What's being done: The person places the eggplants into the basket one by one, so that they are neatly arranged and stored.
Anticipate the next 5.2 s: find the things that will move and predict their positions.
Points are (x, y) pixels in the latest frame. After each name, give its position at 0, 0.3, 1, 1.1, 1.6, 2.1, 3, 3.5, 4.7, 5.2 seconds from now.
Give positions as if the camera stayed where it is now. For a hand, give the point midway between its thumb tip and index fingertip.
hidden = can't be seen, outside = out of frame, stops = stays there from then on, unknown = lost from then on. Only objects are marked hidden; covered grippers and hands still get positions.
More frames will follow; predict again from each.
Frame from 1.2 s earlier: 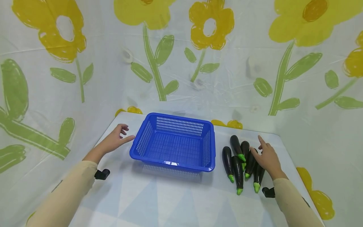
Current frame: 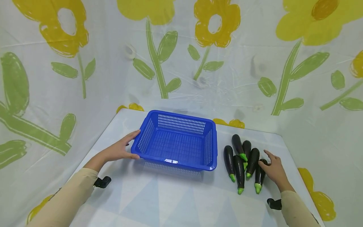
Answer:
dark purple eggplant with green stem: (260, 175) (260, 175) (261, 175) (261, 175) (262, 173) (263, 168) (258, 158) (255, 153) (239, 146) (235, 142)
right hand: (262, 156) (262, 157) (262, 161) (262, 161) (263, 159) (264, 153) (259, 145) (256, 140) (239, 132) (234, 129)

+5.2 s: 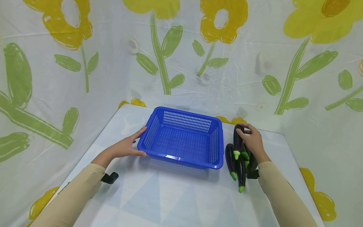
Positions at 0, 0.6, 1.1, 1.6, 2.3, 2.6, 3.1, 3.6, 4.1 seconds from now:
dark purple eggplant with green stem: (238, 141) (233, 136) (226, 133) (218, 131) (211, 127) (206, 127) (194, 128) (186, 127) (180, 129)
right hand: (238, 127) (232, 122) (225, 119) (217, 117) (210, 113) (204, 113) (192, 114) (183, 114) (177, 116)

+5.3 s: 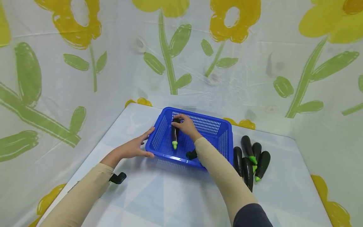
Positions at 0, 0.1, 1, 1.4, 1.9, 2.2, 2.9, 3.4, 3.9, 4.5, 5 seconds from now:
dark purple eggplant with green stem: (175, 132) (174, 133) (168, 135) stops
right hand: (172, 121) (171, 121) (168, 127) (169, 128) (171, 128) (173, 127) (176, 127) (181, 126) (186, 126) (195, 126) (201, 124)

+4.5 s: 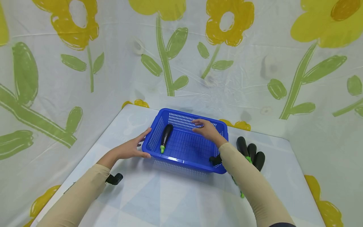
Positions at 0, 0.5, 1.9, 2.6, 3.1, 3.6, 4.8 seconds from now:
right hand: (192, 126) (198, 125) (214, 122) (222, 125) (227, 125) (234, 128) (253, 140)

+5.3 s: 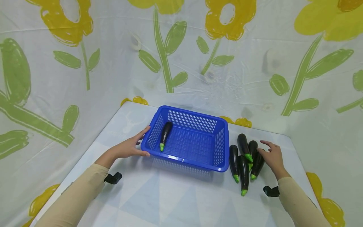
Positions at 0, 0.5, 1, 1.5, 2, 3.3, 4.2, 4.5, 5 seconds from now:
dark purple eggplant with green stem: (258, 164) (258, 164) (258, 164) (258, 164) (259, 164) (262, 157) (247, 150) (244, 148) (240, 142)
right hand: (260, 145) (261, 150) (259, 152) (258, 153) (259, 152) (262, 142) (248, 134) (245, 132) (239, 126)

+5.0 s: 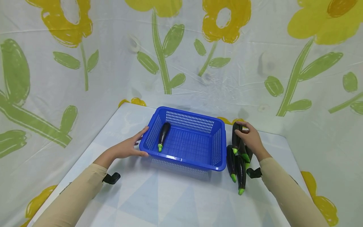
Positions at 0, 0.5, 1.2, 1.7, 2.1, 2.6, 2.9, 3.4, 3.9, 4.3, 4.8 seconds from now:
dark purple eggplant with green stem: (237, 137) (229, 134) (219, 130) (211, 127) (206, 127) (196, 129) (191, 129) (183, 132) (177, 134) (175, 135) (168, 137)
right hand: (236, 126) (227, 124) (217, 119) (210, 117) (204, 116) (194, 119) (188, 120) (180, 122) (174, 125) (172, 127) (171, 129)

